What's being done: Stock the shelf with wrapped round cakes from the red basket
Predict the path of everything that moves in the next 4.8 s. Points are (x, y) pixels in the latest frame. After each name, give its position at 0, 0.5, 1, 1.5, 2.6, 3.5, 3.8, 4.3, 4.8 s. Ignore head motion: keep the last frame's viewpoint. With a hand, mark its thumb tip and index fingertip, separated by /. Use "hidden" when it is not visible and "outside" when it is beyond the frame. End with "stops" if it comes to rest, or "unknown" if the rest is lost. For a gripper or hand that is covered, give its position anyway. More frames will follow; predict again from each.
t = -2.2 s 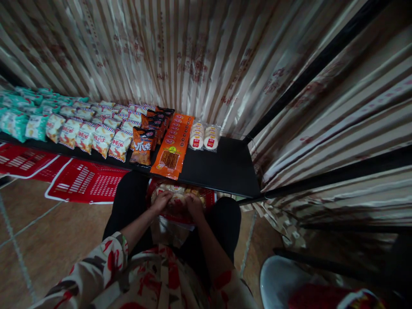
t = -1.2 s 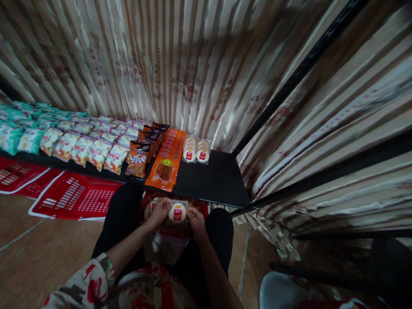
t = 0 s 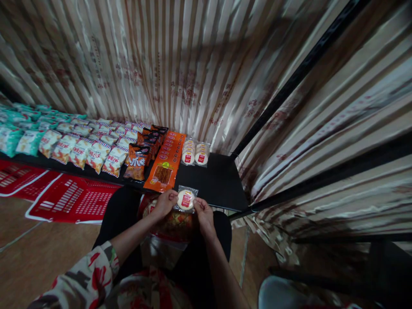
wrapped round cake with red label: (186, 199) (188, 191) (189, 183) (188, 176) (190, 164) (190, 162) stops
left hand: (178, 199)/(178, 197) (180, 190)/(181, 188) (179, 184)/(183, 181) (182, 180)/(187, 175) (187, 172)/(187, 164) (188, 173)/(191, 163) (188, 176)/(190, 167) stops
right hand: (194, 201)/(194, 200) (195, 193)/(195, 191) (194, 185)/(195, 184) (194, 178)/(194, 177) (196, 167)/(195, 165) (196, 164)/(195, 162) stops

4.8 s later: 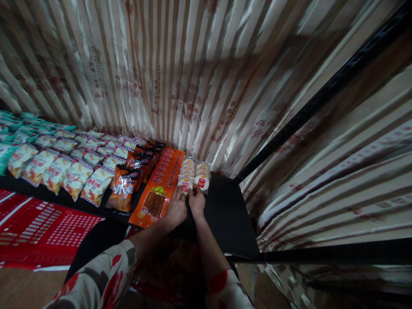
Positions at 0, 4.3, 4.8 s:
wrapped round cake with red label: hidden (165, 266) (177, 264)
left hand: (183, 205)/(186, 193) (159, 264)/(163, 259) (170, 251)/(178, 253)
right hand: (192, 189)/(192, 186) (173, 283)/(171, 263) (181, 290)/(175, 270)

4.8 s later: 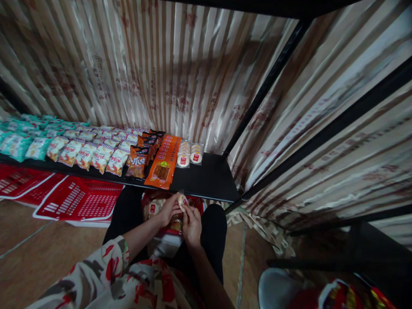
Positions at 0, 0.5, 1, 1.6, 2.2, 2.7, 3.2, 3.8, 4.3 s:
wrapped round cake with red label: (182, 202) (189, 194) (195, 190) (198, 177) (199, 167) (198, 163) stops
left hand: (177, 194)/(183, 197) (187, 191)/(187, 190) (198, 180)/(197, 182) (195, 174)/(196, 172) (198, 177)/(198, 168) (198, 175)/(198, 166) (197, 174)/(198, 165) (197, 174)/(197, 165) (198, 174)/(201, 171)
right hand: (186, 213)/(181, 205) (189, 204)/(186, 197) (203, 189)/(204, 185) (204, 175)/(204, 175) (205, 167)/(205, 167) (204, 163)/(203, 163) (202, 161)/(202, 162) (202, 161)/(203, 161) (204, 166)/(203, 164)

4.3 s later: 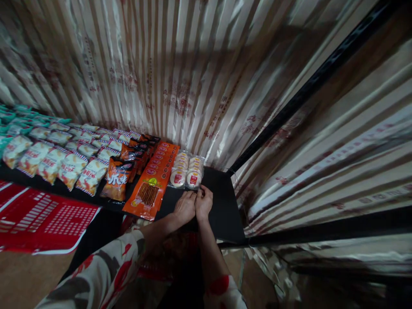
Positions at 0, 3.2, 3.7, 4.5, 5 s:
wrapped round cake with red label: hidden (159, 241) (162, 246) (173, 246) (179, 236)
left hand: (194, 201)/(198, 196) (147, 239)/(149, 233) (151, 243)/(156, 235) (167, 238)/(170, 221) (172, 228)/(174, 221)

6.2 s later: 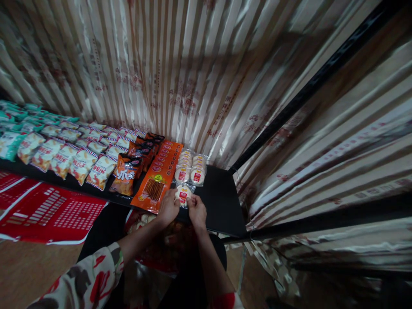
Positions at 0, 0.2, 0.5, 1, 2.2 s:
wrapped round cake with red label: (183, 195) (183, 192) (182, 187) (182, 182) (182, 181)
right hand: (189, 198)/(189, 197) (189, 194)/(188, 193) (187, 190)/(187, 188) (188, 184)/(188, 183) (187, 184)/(189, 183)

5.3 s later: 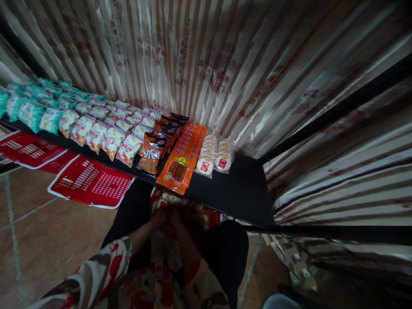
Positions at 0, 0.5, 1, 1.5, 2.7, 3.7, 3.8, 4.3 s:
wrapped round cake with red label: hidden (170, 205) (177, 212) (181, 216) (204, 222) (227, 191) (226, 189) (228, 181)
right hand: (168, 210)/(164, 211) (179, 213)/(175, 207) (187, 216)/(183, 212) (192, 221)/(194, 217) (209, 221)/(206, 213) (235, 195)/(233, 192) (235, 193)/(233, 191) (237, 185)/(234, 184)

